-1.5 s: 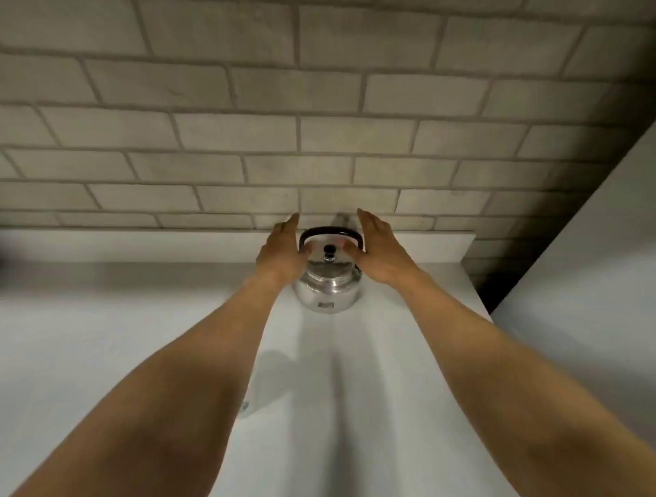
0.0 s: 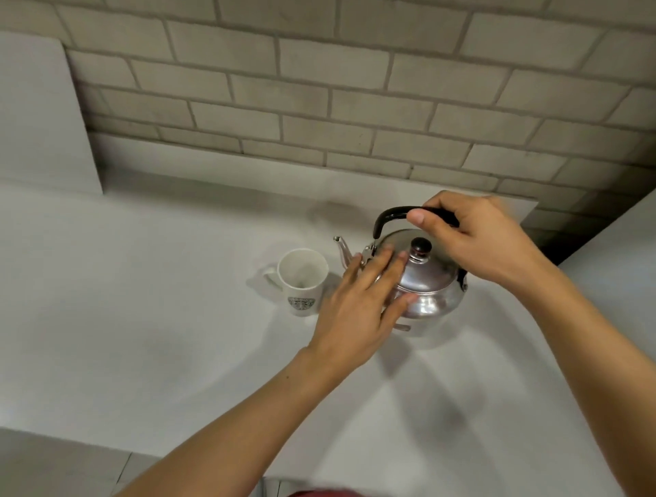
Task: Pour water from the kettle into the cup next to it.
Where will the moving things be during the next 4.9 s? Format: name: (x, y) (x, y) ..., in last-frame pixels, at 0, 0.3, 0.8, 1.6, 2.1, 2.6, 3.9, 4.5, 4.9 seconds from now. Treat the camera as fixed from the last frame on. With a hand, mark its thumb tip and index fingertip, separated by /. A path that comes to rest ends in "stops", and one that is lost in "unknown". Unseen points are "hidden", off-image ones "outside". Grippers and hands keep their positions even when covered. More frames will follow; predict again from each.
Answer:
silver kettle with black handle: (418, 277) (404, 275) (404, 270) (415, 263) (415, 259) (418, 254) (417, 249) (414, 249) (407, 254)
left hand: (409, 292)/(400, 250) (397, 288)/(385, 249) (384, 281)/(375, 246) (386, 275)/(374, 239) (385, 271)/(370, 235) (386, 266)/(369, 230) (390, 263)/(375, 229) (386, 262)/(372, 230) (377, 267)/(366, 236)
right hand: (415, 212)/(419, 222) (380, 204)/(378, 203) (338, 210)/(339, 208) (326, 210)/(334, 214) (316, 213)/(331, 215) (315, 214)/(339, 213) (315, 212)/(334, 207) (309, 214)/(330, 208) (310, 209)/(332, 207)

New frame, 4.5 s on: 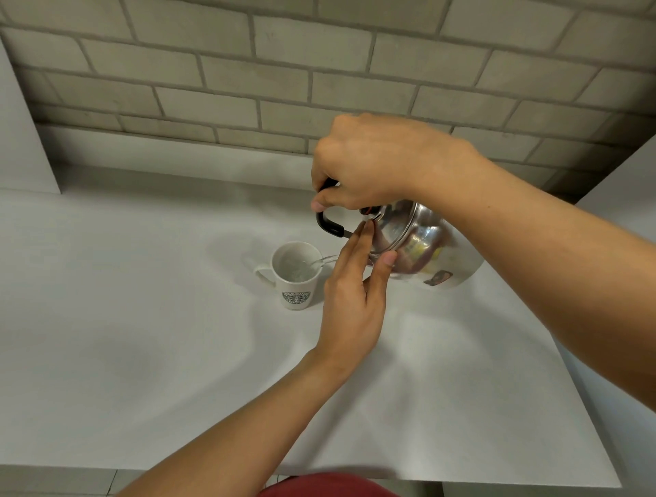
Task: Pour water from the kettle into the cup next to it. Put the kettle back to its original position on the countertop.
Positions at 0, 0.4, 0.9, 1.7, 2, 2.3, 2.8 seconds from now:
silver kettle with black handle: (414, 236) (406, 241) (400, 259) (402, 247) (392, 210) (380, 203) (369, 195)
left hand: (387, 251)/(369, 219) (378, 256)/(363, 225) (375, 263)/(367, 247) (379, 198)/(383, 186) (371, 166)/(376, 159) (359, 166)/(363, 161) (351, 164)/(356, 159)
right hand: (307, 206)/(326, 199) (306, 201)/(327, 197) (375, 190)/(374, 178) (439, 202)/(429, 178) (427, 180)/(418, 163) (407, 173)/(396, 160) (395, 168)/(386, 158)

